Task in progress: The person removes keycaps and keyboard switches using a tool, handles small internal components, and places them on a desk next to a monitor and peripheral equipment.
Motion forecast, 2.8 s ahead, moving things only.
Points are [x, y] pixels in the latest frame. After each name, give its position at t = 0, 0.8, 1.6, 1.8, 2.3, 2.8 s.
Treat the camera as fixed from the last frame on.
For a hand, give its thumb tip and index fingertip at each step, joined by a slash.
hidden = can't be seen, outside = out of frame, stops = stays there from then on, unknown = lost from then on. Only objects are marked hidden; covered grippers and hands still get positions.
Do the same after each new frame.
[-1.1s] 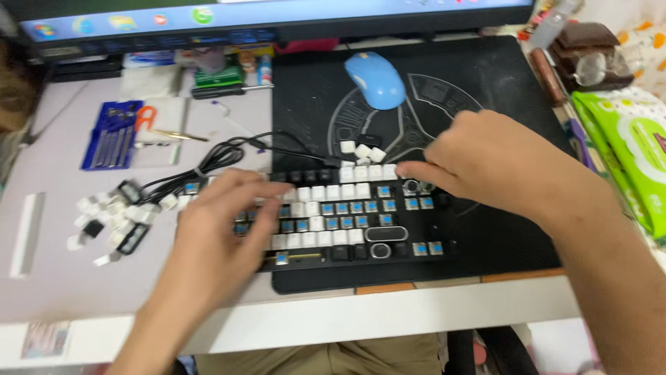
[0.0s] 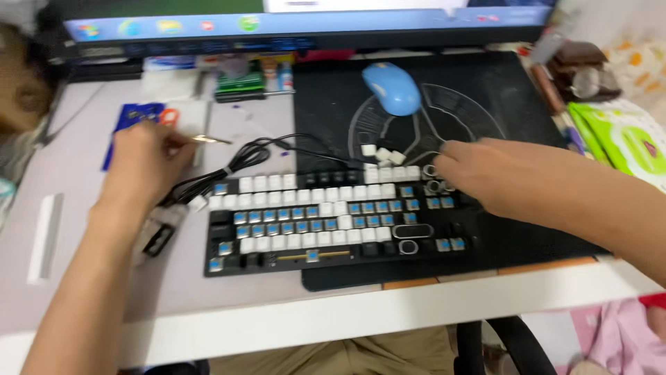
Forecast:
left hand: [188, 148]/[185, 148] [256, 198]/[258, 194] [407, 225]/[410, 231] [421, 225]/[426, 224] [433, 225]/[438, 227] [431, 227]/[436, 226]
right hand: [497, 178]/[465, 190] [481, 183]/[460, 194] [485, 202]/[495, 207] [524, 216]/[508, 233] [535, 201]/[503, 228] [525, 199]/[497, 223]

